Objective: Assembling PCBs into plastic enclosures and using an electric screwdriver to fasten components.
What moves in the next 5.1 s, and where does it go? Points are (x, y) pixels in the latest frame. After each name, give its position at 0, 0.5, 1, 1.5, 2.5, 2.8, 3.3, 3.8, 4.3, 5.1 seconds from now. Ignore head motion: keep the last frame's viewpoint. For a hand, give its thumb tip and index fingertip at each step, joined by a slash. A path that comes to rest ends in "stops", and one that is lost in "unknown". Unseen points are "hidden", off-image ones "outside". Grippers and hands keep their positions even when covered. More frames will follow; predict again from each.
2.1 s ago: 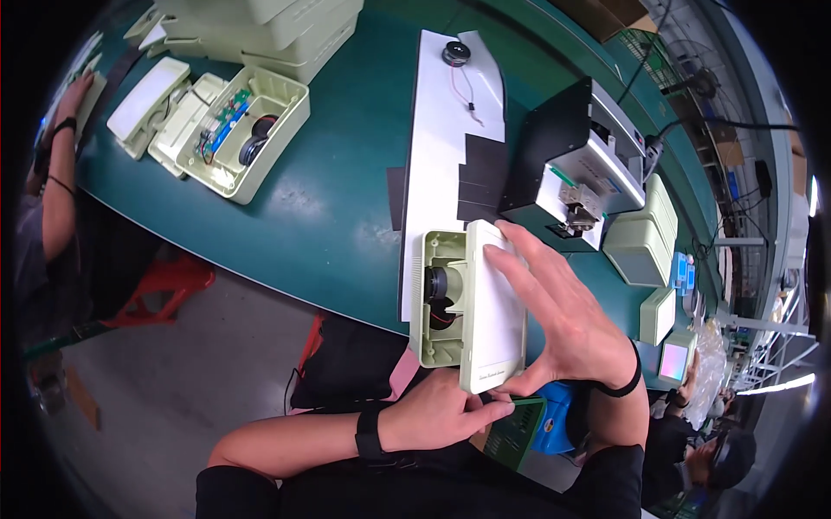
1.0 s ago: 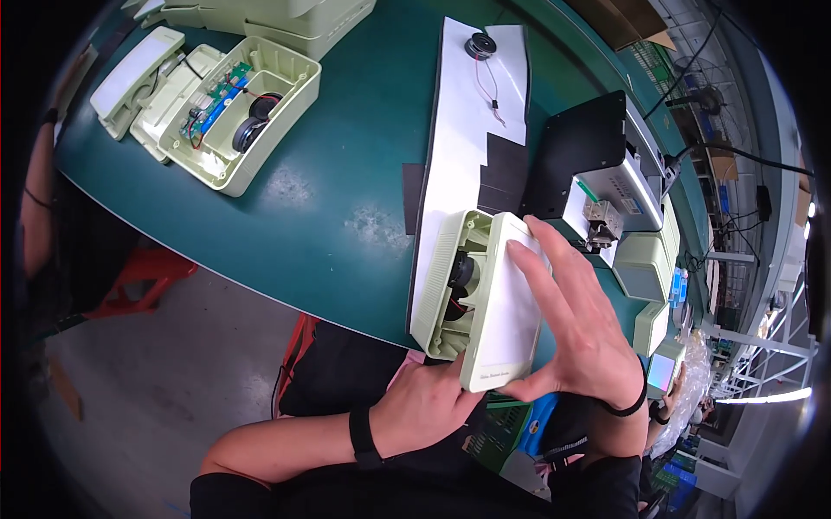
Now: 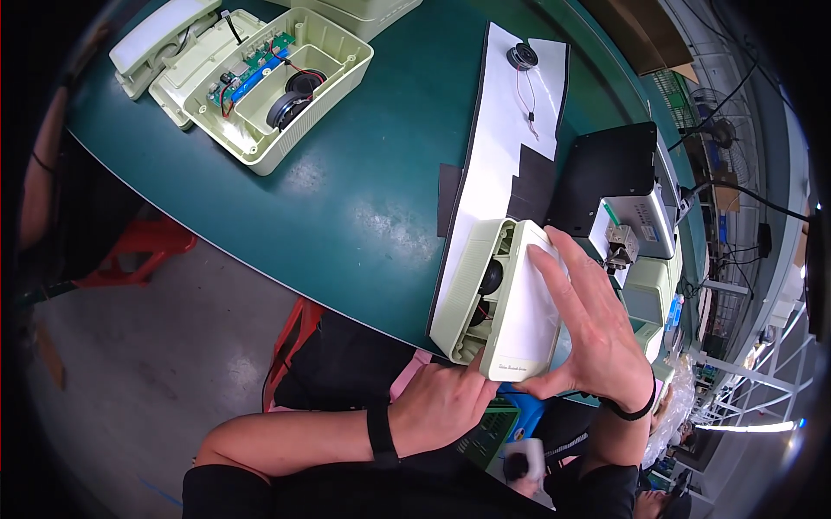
pale green speaker enclosure base: (473, 291) (473, 291) (473, 291) (487, 296) (516, 362) (573, 353) (561, 348) (597, 355) stops
pale green lid with white panel: (523, 304) (519, 301) (510, 301) (503, 298) (506, 400) hidden hidden hidden hidden hidden
pale green speaker enclosure base: (279, 88) (279, 88) (279, 88) (279, 88) (279, 88) (279, 88) (279, 88) (293, 101) (532, 276) (532, 276)
pale green lid with white panel: (197, 67) (197, 67) (197, 67) (197, 67) (197, 67) (197, 67) (197, 67) (197, 67) (197, 67) (268, 156)
left hand: (497, 384)/(490, 362) (493, 387)/(486, 377) (457, 424)/(468, 395) (445, 301)/(449, 232) (521, 423)/(480, 292) (516, 368)/(526, 260) (313, 224)/(268, 135) (292, 184)/(222, 93) (432, 306)/(409, 200) (253, 226)/(209, 164)
right hand: (521, 379)/(537, 247) (518, 375)/(534, 247) (508, 380)/(523, 248) (499, 333)/(552, 260) (506, 417)/(552, 349) (549, 376)/(595, 369) (498, 383)/(543, 367) (546, 375)/(595, 359) (538, 382)/(588, 369) (488, 394)/(540, 357)

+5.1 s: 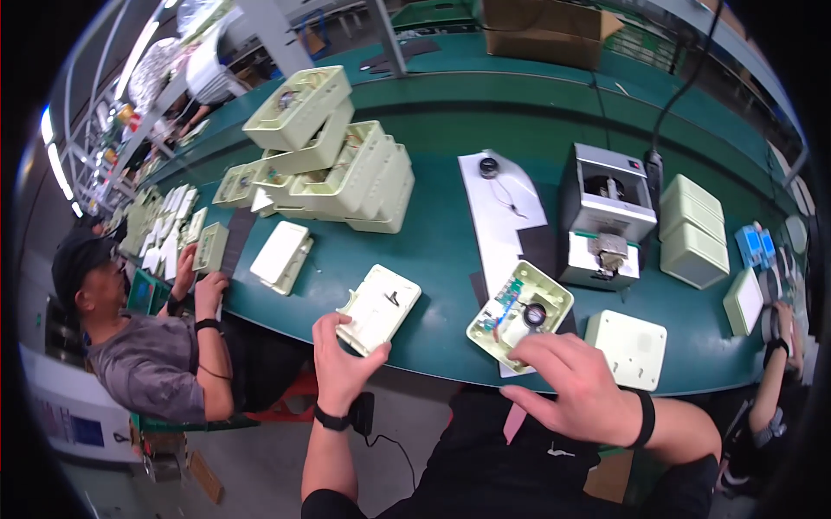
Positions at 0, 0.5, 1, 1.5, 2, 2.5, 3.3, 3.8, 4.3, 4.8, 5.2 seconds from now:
pale green speaker enclosure base: (521, 315) (521, 315) (521, 315) (521, 315) (514, 315) (535, 309) (518, 332) stops
pale green lid with white panel: (378, 310) (498, 385) (521, 427) (490, 377) (498, 370) (511, 334) (491, 393) (517, 411) (512, 401) stops
left hand: (383, 347)/(348, 322) (482, 433)/(450, 377) (504, 439)/(500, 414) (460, 393)/(450, 375) (462, 377)/(458, 364) (489, 331)/(488, 308) (476, 410)/(470, 387) (506, 446)/(499, 418) (509, 439)/(502, 415) (512, 437)/(506, 411) (513, 438)/(509, 412)
right hand: (511, 390)/(517, 355) (553, 389)/(552, 371) (597, 358)/(582, 376) (559, 331)/(561, 330) (556, 335)/(561, 332) (555, 403)/(556, 405) (564, 379)/(566, 377) (557, 368)/(555, 360) (556, 357)/(561, 361) (559, 354)/(567, 358) (561, 353)/(568, 358)

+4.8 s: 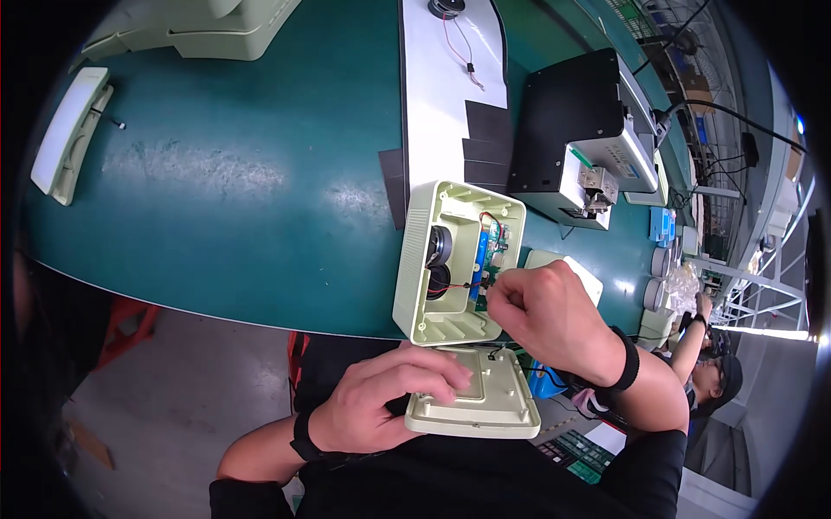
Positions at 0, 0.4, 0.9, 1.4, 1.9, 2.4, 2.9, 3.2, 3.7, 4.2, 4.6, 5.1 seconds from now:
pale green speaker enclosure base: (458, 263) (458, 263) (458, 263) (458, 263) (458, 263) (458, 263) (458, 263) (458, 263) (458, 263) (458, 263) (458, 263) (452, 280)
pale green lid with white panel: (471, 393) (478, 394) (478, 394) (480, 362) (554, 285) (512, 287) (485, 276) (479, 266) (476, 263) (465, 264) (467, 264) (419, 278)
left hand: (451, 420)/(447, 395) (454, 423)/(453, 396) (457, 422)/(453, 396) (449, 379)/(435, 332) (493, 277)/(475, 228) (470, 363)/(466, 327) (457, 352)/(443, 340) (463, 355)/(445, 334) (469, 355)/(446, 332) (443, 396)/(443, 358) (417, 288)/(383, 219) (407, 284)/(373, 211)
right hand: (499, 297)/(505, 302) (502, 297)/(507, 302) (493, 293)/(500, 303) (554, 371)/(589, 280) (521, 357)/(602, 223) (505, 357)/(541, 216) (494, 349)/(490, 216) (491, 338)/(484, 202) (493, 336)/(478, 197) (479, 335)/(464, 200) (471, 302)/(527, 202) (462, 342)/(522, 281)

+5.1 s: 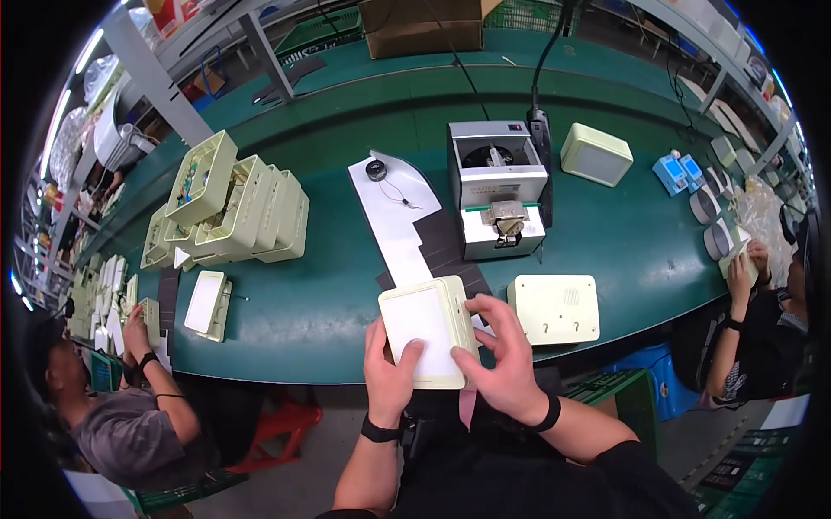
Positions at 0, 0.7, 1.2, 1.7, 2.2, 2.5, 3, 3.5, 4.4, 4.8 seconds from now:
pale green speaker enclosure base: (554, 309) (554, 309) (554, 309) (554, 309) (542, 285) (533, 270) (407, 229) (395, 242) stops
pale green speaker enclosure base: (441, 330) (456, 374) (536, 370) (543, 312) (557, 319) (554, 325) (374, 217) (376, 207) (366, 199) (366, 199)
pale green lid with white panel: (419, 335) (463, 401) (539, 401) hidden hidden hidden hidden hidden hidden hidden
pale green speaker enclosure base: (201, 178) (201, 178) (201, 178) (201, 178) (201, 178) (201, 178) (201, 178) (201, 178) (201, 178) (200, 228)
left hand: (423, 343)/(395, 310) (436, 420)/(417, 341) (532, 421)/(493, 334) (502, 352)/(484, 299) (530, 335)/(498, 288) (522, 354)/(495, 309) (381, 246)/(387, 238) (395, 244)/(394, 236) (227, 200)/(163, 203) (225, 288)/(156, 257)
right hand: (456, 365)/(474, 310) (487, 407)/(501, 335) (545, 406)/(577, 340) (544, 355)/(546, 344) (609, 323)/(614, 300) (590, 322)/(582, 291) (354, 189)/(377, 185) (362, 190)/(370, 177) (366, 305)/(325, 264) (483, 323)/(475, 298)

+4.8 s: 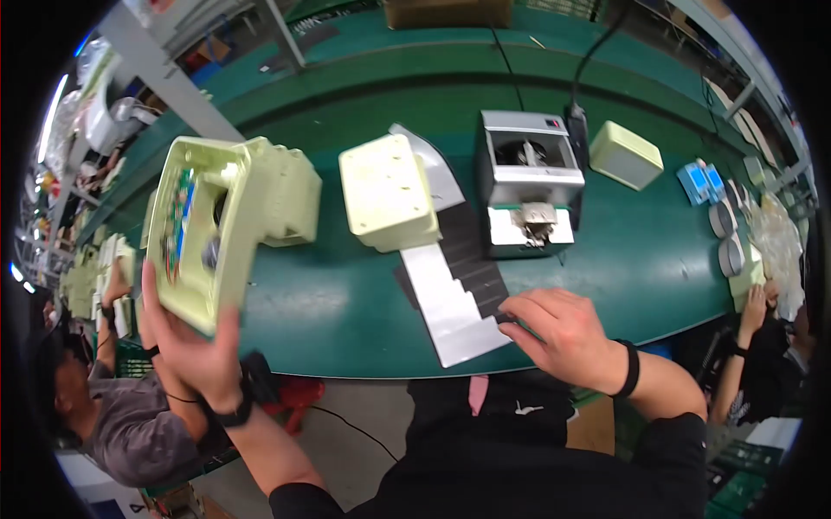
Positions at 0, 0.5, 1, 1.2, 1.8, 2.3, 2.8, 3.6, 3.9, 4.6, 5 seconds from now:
pale green speaker enclosure base: (205, 231) (453, 330) (416, 337) (404, 333) (403, 330) (458, 328) (485, 327) stops
black foam tape strip: hidden hidden (496, 313) (496, 313) (496, 311) (507, 317) (549, 326) (501, 347) (500, 329) (488, 336) (487, 332)
left hand: (237, 296)/(158, 262) (449, 389)/(404, 334) (395, 390)/(360, 318) (378, 381)/(347, 307) (456, 364)/(449, 347) (446, 398)/(460, 389) (458, 394)/(472, 381) (493, 362)/(488, 347) (483, 358)/(481, 328) (476, 342)/(477, 335) (476, 340)/(476, 331)
right hand: (506, 335)/(501, 312) (510, 338)/(509, 320) (508, 338)/(505, 322) (515, 342)/(510, 330) (516, 335)/(516, 328) (517, 319)/(522, 312) (551, 326)/(552, 321) (507, 349)/(501, 338) (513, 325)/(509, 319) (502, 341)/(499, 337) (498, 322)/(498, 316)

